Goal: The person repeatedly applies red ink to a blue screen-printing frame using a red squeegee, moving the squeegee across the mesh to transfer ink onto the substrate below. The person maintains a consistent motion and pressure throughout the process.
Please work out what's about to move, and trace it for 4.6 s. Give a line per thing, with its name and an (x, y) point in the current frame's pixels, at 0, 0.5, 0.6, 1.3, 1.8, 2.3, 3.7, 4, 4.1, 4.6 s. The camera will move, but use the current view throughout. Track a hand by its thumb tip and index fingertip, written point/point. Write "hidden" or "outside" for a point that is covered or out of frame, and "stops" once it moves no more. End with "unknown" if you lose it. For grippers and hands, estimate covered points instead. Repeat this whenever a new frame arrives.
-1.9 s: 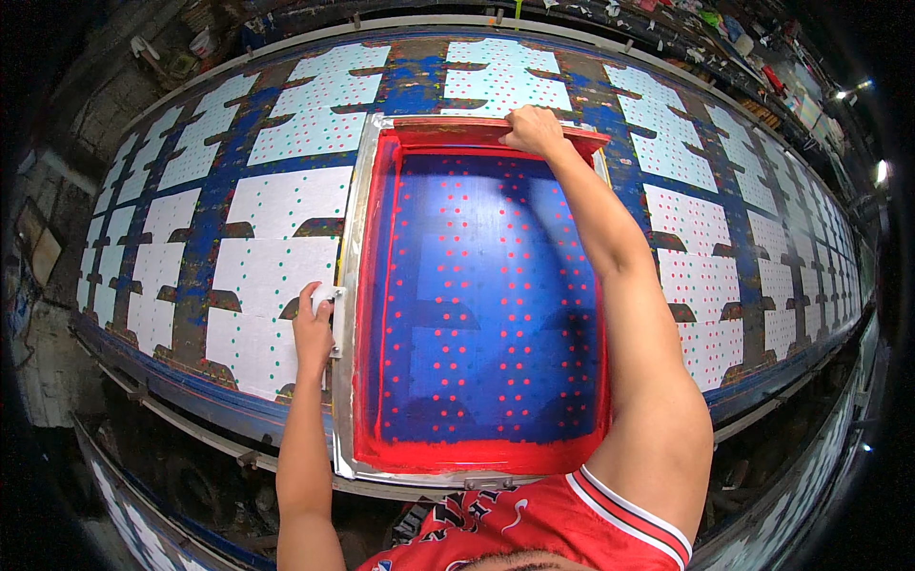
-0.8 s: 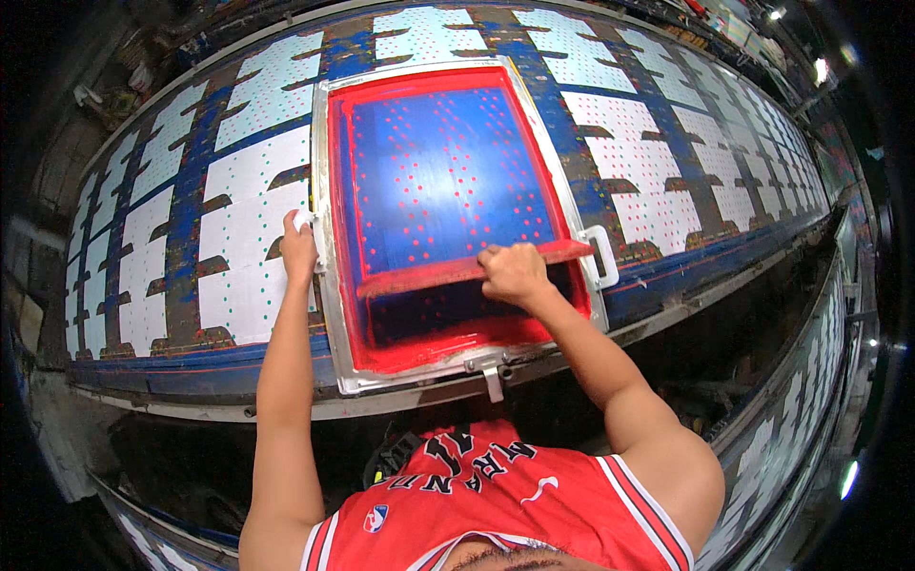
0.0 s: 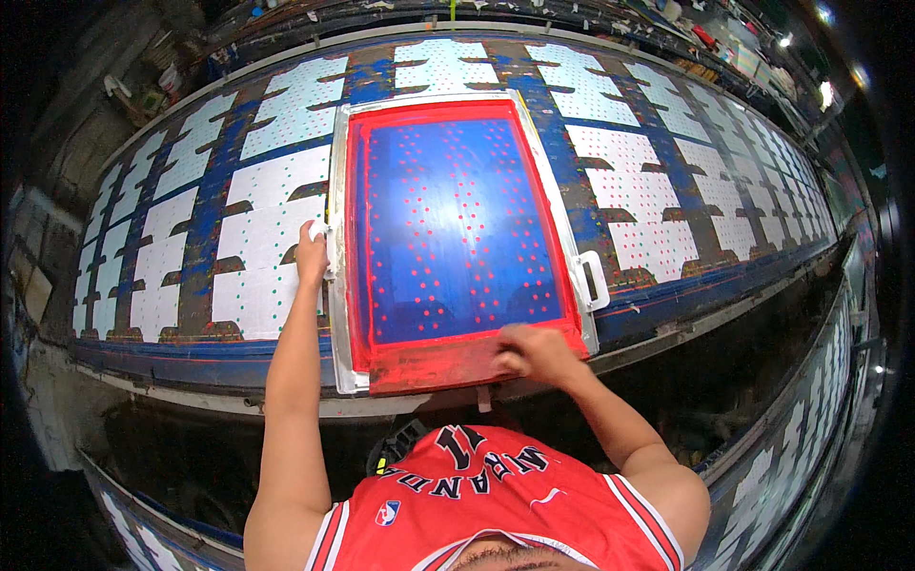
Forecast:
blue mesh screen-printing frame: (457, 228) (450, 227) (449, 220) (275, 212) (229, 228) (241, 251) (281, 254) stops
red squeegee: (476, 363) (475, 361) (476, 359) (309, 353) (256, 355) (270, 372) (289, 371) (298, 366) (296, 358) (298, 351)
left hand: (320, 235)/(313, 221) (319, 234)/(312, 219) (315, 229)/(308, 214) (181, 216)/(178, 202) (160, 238)/(156, 224) (170, 263)/(166, 250) (189, 261)/(189, 251) stops
right hand: (503, 356)/(516, 332) (591, 265)/(595, 270) (591, 261)/(594, 270) (428, 253)/(442, 255) (325, 288)/(343, 280) (334, 307)/(356, 297) (270, 405)/(260, 373) (282, 398)/(260, 370) (276, 381)/(265, 358) (261, 365)/(269, 358)

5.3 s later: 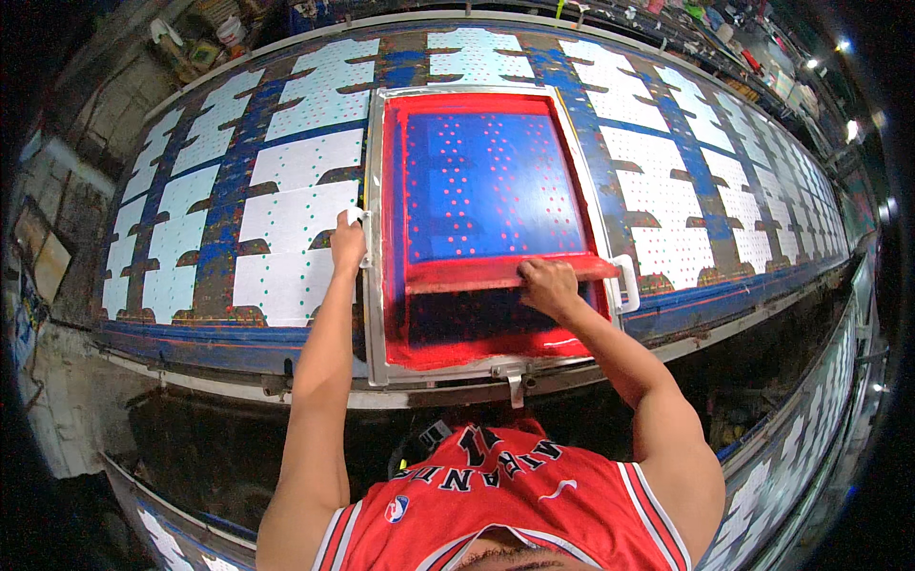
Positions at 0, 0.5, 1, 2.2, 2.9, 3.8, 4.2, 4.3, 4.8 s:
blue mesh screen-printing frame: (486, 221) (483, 217) (483, 217) (486, 224) (491, 226) (491, 222) (473, 211) (447, 205) (283, 203)
red squeegee: (510, 274) (489, 152) (480, 105) (503, 219) (511, 354) (507, 353) (495, 350) (472, 349) (293, 342)
left hand: (354, 223)/(345, 212) (351, 231)/(340, 220) (350, 235)/(338, 225) (352, 227)/(343, 216) (355, 219)/(346, 209) (354, 222)/(343, 210) (331, 200)/(323, 189) (308, 197)/(301, 184) (189, 199)/(187, 189)
right hand: (527, 290)/(528, 274) (499, 158)/(506, 152) (489, 113)/(497, 106) (512, 226)/(519, 219) (512, 373)/(526, 349) (619, 263)/(623, 270) (623, 248)/(622, 270) (610, 245)/(611, 265) (422, 253)/(433, 268)

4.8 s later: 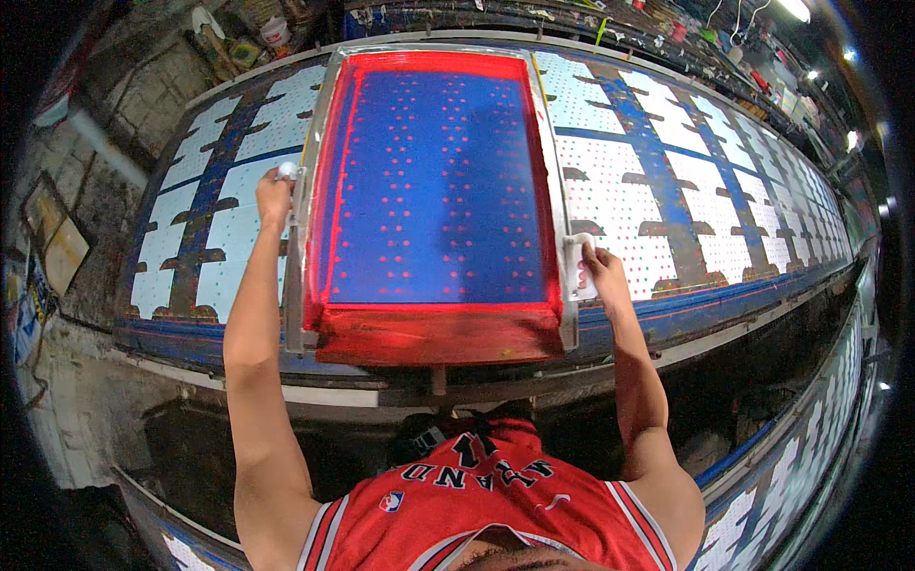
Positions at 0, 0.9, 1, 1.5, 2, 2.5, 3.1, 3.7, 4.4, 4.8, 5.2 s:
blue mesh screen-printing frame: (436, 190) (406, 223) (409, 226) (410, 228) (408, 233) (416, 237) (415, 238) (410, 235) stops
red squeegee: (439, 337) (412, 360) (412, 361) (412, 362) (419, 360) (433, 359) (433, 335) (438, 313) (418, 136) (414, 116) (414, 117)
left hand: (288, 179)/(282, 168) (277, 227)/(275, 219) (278, 229)/(276, 222) (279, 233)/(278, 226) (289, 235)/(287, 231) (295, 233)/(295, 219) (293, 234)/(296, 219) (293, 237)/(294, 222) (291, 245)/(289, 231) stops
right hand: (585, 245)/(582, 261) (542, 273)/(544, 279) (541, 277)/(544, 282) (544, 278)/(549, 282) (530, 287)/(550, 273) (454, 393)/(432, 362) (433, 344)/(437, 333) (440, 322)/(435, 307) (421, 142)/(431, 137) (423, 116)/(430, 110) (420, 121)/(432, 112)

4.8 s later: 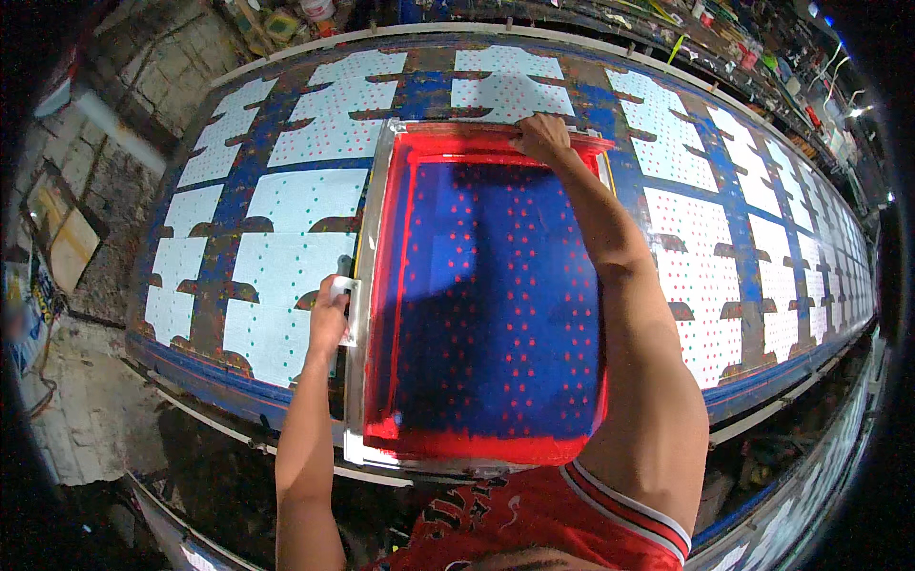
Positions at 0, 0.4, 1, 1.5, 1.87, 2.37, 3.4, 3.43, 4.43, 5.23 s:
blue mesh screen-printing frame: (492, 290) (492, 289) (495, 299) (500, 301) (498, 299) (501, 312) (498, 299) (499, 299) (507, 305) (433, 297)
red squeegee: (508, 143) (505, 142) (516, 272) (500, 423) (502, 434) (496, 441) (491, 450) (491, 450) (495, 449) (438, 457)
left hand: (341, 297)/(338, 276) (338, 298)/(336, 278) (345, 288)/(342, 268) (346, 280)/(346, 258) (348, 279)/(346, 256) (345, 280)/(339, 258) (339, 290)/(336, 268) (340, 290)/(336, 269) (342, 283)/(339, 260) (278, 255)/(277, 230)
right hand: (517, 143)/(525, 136) (511, 148)/(524, 137) (521, 284)/(533, 273) (509, 455)/(519, 442) (485, 486)/(511, 457) (641, 371)/(644, 380) (611, 298)/(620, 275) (614, 300)/(622, 279) (647, 348)/(644, 359) (614, 374)/(616, 363)

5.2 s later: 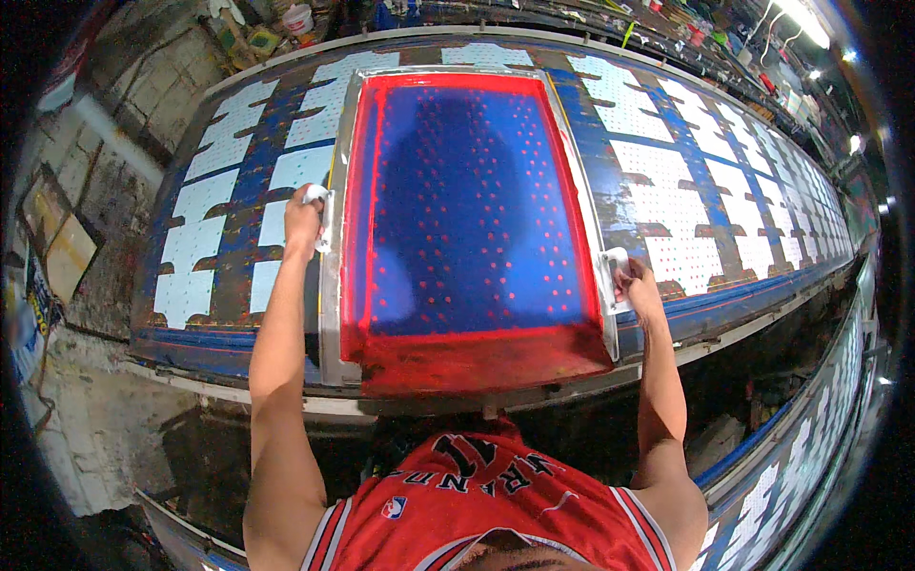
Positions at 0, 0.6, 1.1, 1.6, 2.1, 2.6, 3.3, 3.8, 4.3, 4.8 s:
blue mesh screen-printing frame: (463, 217) (281, 209) (282, 237) (291, 246) (299, 245) (305, 248) (324, 247) (316, 251) stops
red squeegee: (486, 361) (284, 344) (294, 363) (306, 372) (316, 372) (319, 373) (327, 369) (328, 347) (335, 352) (334, 212)
left hand: (318, 202)/(314, 184) (190, 210)/(189, 196) (203, 240)/(203, 225) (209, 250)/(208, 234) (213, 252)/(213, 237) (219, 251)/(218, 241) (224, 246)/(225, 238) (226, 248)/(229, 227) (221, 250)/(224, 233) (218, 256)/(219, 239)
right hand: (616, 270)/(616, 265) (411, 269)/(420, 262) (401, 295)/(412, 288) (412, 301)/(421, 295) (426, 303)/(434, 296) (437, 304)/(441, 287) (328, 391)/(313, 364) (317, 366)/(328, 355) (318, 364)/(318, 348) (328, 225)/(338, 216)

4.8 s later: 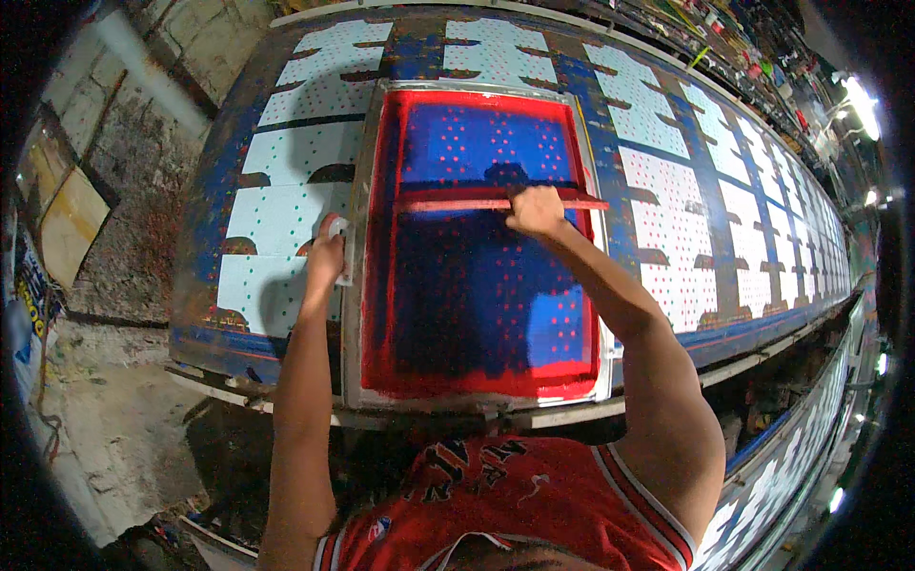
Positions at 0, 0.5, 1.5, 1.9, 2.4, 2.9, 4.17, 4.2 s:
blue mesh screen-printing frame: (482, 238) (478, 233) (481, 242) (480, 244) (487, 246) (488, 249) (245, 197) (245, 200)
red squeegee: (502, 201) (493, 113) (501, 207) (499, 333) (491, 379) (488, 379) (260, 327) (261, 329)
left hand: (336, 236)/(335, 213) (338, 244)/(335, 221) (337, 235)/(336, 212) (341, 229)/(342, 206) (339, 227)/(342, 202) (337, 231)/(338, 207) (165, 187)/(166, 168) (166, 189)/(166, 171)
right hand: (513, 219)/(522, 210) (504, 119)/(511, 113) (507, 214)/(521, 204) (520, 349)/(524, 351) (499, 401)/(501, 383) (626, 302)/(633, 300) (369, 266)/(391, 249) (366, 268)/(389, 251)

